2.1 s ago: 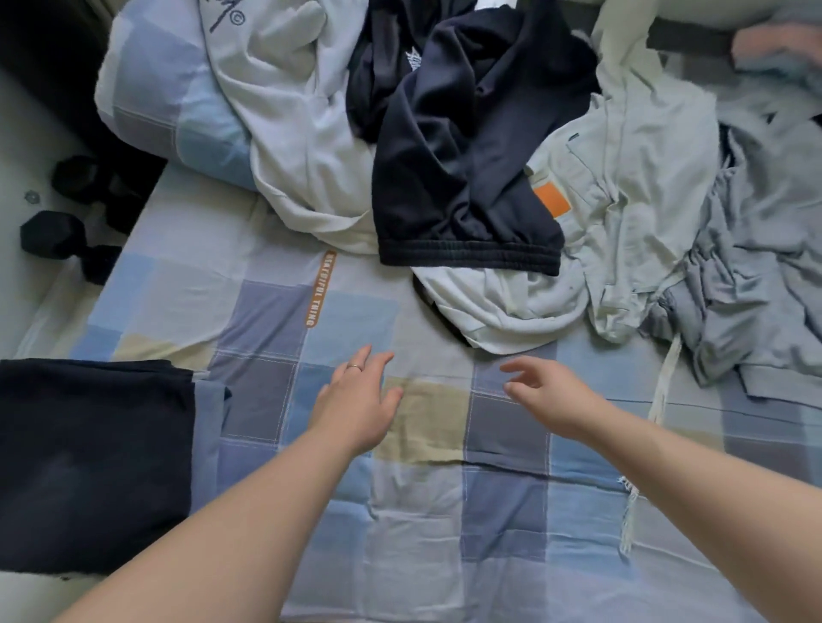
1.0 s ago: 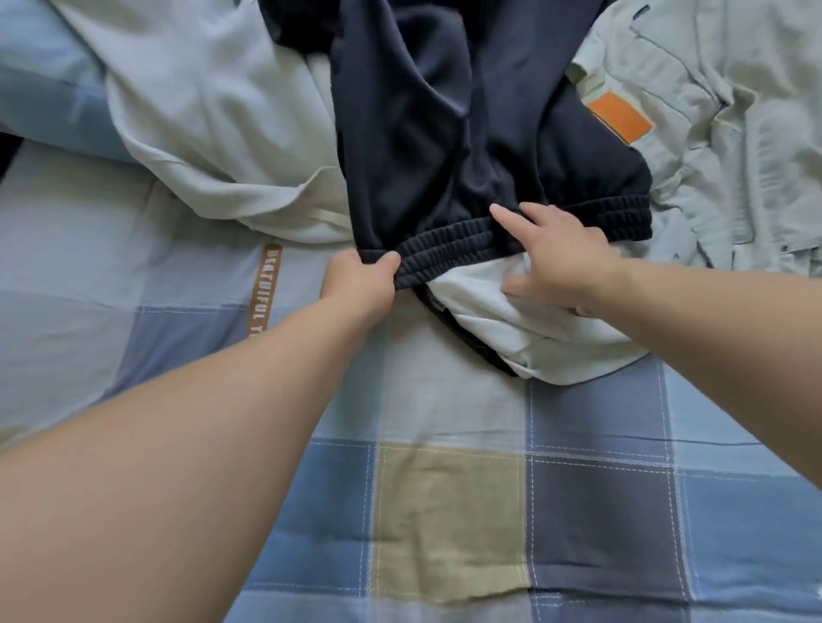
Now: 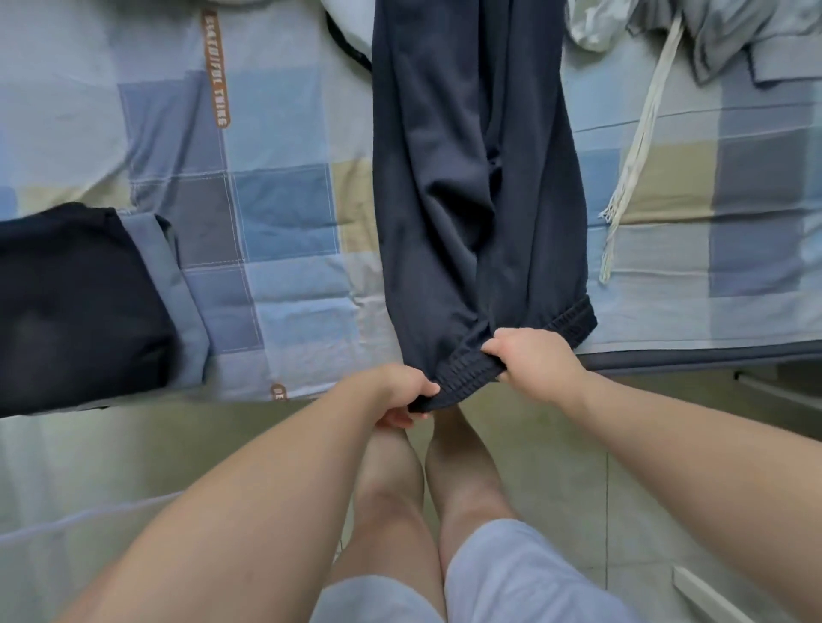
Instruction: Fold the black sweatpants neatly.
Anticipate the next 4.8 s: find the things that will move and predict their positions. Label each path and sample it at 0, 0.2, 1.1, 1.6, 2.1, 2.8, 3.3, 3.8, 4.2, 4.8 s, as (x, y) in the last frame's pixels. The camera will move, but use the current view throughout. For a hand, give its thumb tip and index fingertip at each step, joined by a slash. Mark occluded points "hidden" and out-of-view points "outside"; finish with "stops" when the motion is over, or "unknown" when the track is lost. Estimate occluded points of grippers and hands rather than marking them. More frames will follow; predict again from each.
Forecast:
black sweatpants with white drawstring: (475, 167) (477, 146) (461, 61) hidden hidden hidden hidden hidden hidden hidden
left hand: (436, 386)/(427, 400) (407, 344)/(392, 339) (445, 205)/(454, 191) (418, 169)/outside unknown
right hand: (493, 367)/(489, 359) (480, 354)/(482, 328) (447, 80)/(459, 96) (623, 36)/(549, 24) unknown

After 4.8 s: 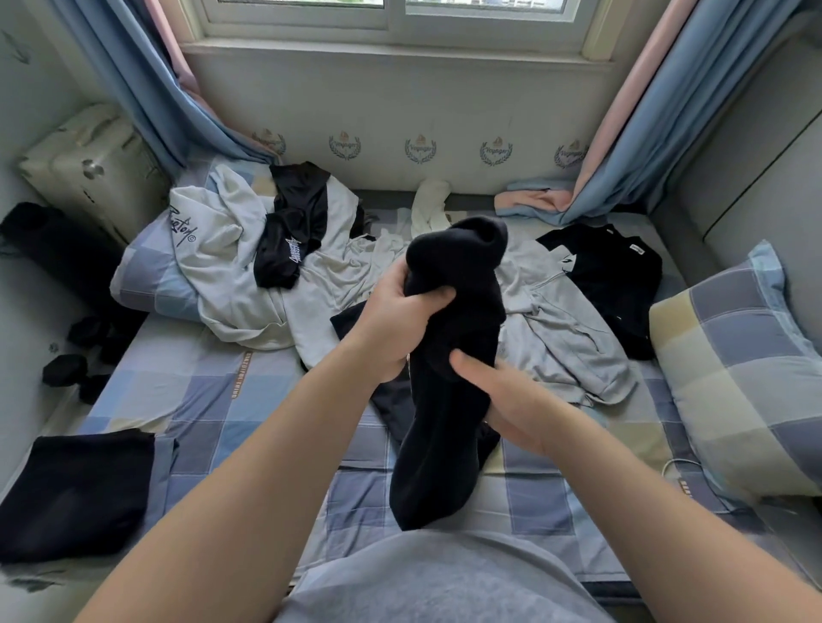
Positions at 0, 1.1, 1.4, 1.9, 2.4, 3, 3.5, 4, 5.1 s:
black sweatpants with white drawstring: (446, 372) (484, 385) (416, 363) (468, 390) (438, 403) (446, 368) (493, 383) (429, 370) (431, 385)
left hand: (452, 293)/(448, 263) (416, 293)/(424, 296) (412, 263)/(431, 277) (445, 307)/(454, 330) (422, 293)/(433, 305) (394, 280)/(398, 278) (450, 342)/(465, 345) (457, 267)/(476, 275) (422, 285)/(437, 287)
right hand: (441, 352)/(424, 348) (515, 314)/(519, 288) (430, 393)/(443, 350) (500, 302)/(481, 299) (498, 324)/(504, 310) (507, 320)/(496, 336) (547, 298)/(531, 298) (452, 372)/(461, 335) (488, 380)/(484, 377)

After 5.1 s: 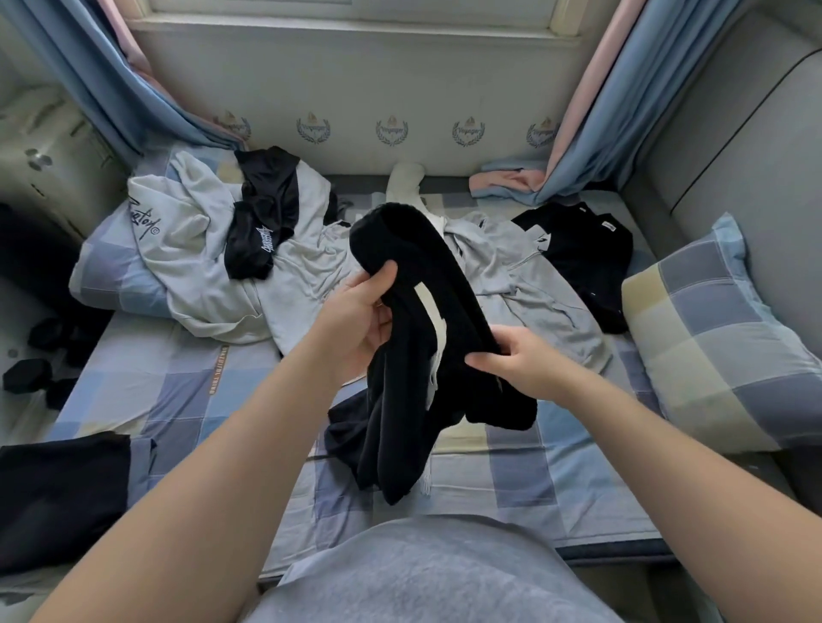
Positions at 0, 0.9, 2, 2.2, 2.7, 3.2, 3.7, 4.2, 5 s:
black sweatpants with white drawstring: (408, 366) (451, 387) (416, 383) (406, 358) (355, 179) outside outside outside outside
left hand: (394, 266)/(410, 267) (409, 322)/(456, 314) (365, 263)/(375, 250) (297, 214)/(322, 206) outside unknown
right hand: (465, 358)/(460, 354) (470, 317)/(460, 320) (483, 268)/(469, 272) (484, 204)/(461, 199) outside unknown

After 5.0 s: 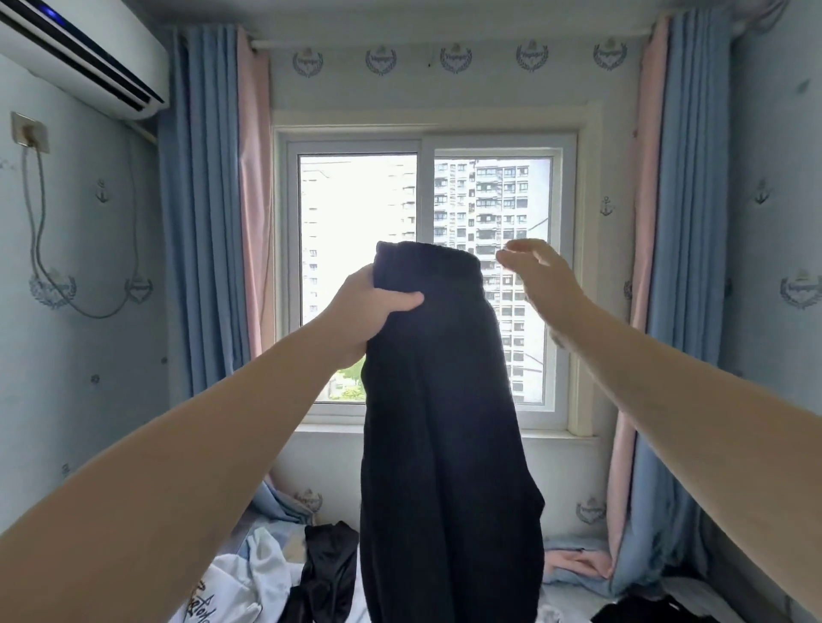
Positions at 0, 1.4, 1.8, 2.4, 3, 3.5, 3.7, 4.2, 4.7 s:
black sweatpants with white drawstring: (443, 450) (212, 584) outside outside outside outside outside outside outside
left hand: (420, 301)/(423, 275) (139, 253)/(129, 220) (5, 344)/(36, 301) (303, 508)/(300, 495) outside/(334, 621) outside outside outside outside
right hand: (493, 252)/(497, 247) (302, 219)/(312, 209) (320, 267)/(376, 257) (386, 489)/(396, 489) outside/(412, 622) outside outside outside outside

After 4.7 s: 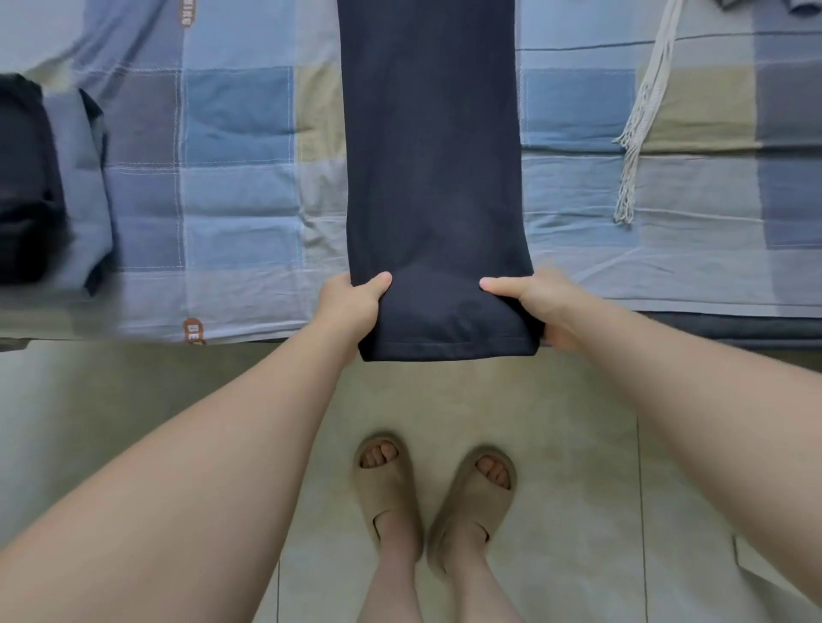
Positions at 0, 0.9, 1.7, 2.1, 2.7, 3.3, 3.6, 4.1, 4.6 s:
black sweatpants with white drawstring: (434, 167) outside (412, 114) (427, 87) (432, 164) (436, 213) (434, 209) (428, 70) (428, 134)
left hand: (386, 274)/(383, 279) outside (50, 52)/outside outside (357, 145)/(325, 147) (383, 342)/(367, 337) (369, 364)/(336, 375) (325, 103)/(330, 107) (404, 109)/(400, 70)

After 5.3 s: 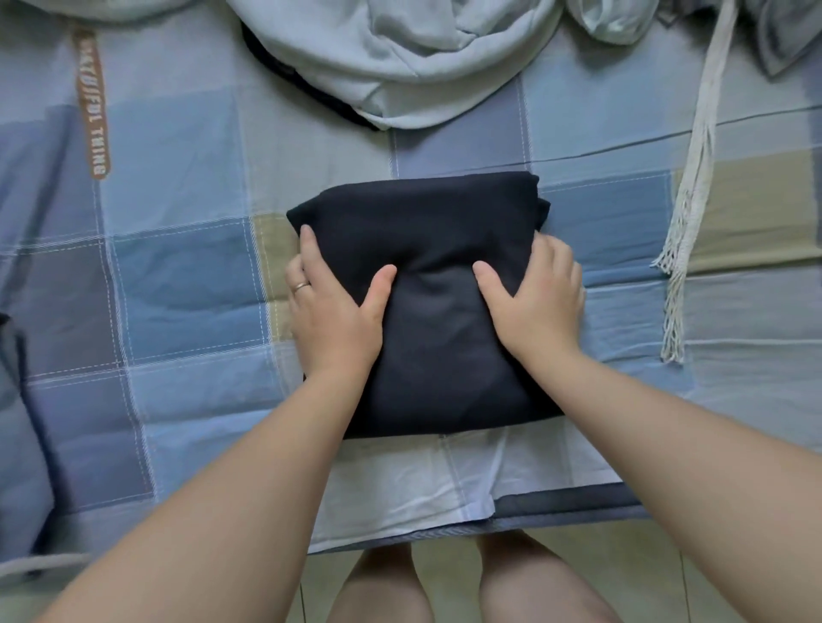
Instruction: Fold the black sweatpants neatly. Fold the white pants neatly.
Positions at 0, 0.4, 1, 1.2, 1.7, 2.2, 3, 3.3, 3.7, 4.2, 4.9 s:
black sweatpants with white drawstring: (434, 302) (445, 317) outside outside outside outside outside outside outside outside hidden
white pants with orange patch: (613, 19) (613, 19) (613, 19) (613, 19) (613, 19) (613, 19) (613, 19) (613, 19) (613, 19) (613, 19) outside
left hand: (389, 264)/(305, 228) (382, 270)/(332, 272) unknown
right hand: (479, 266)/(532, 237) (488, 266)/(496, 267) unknown

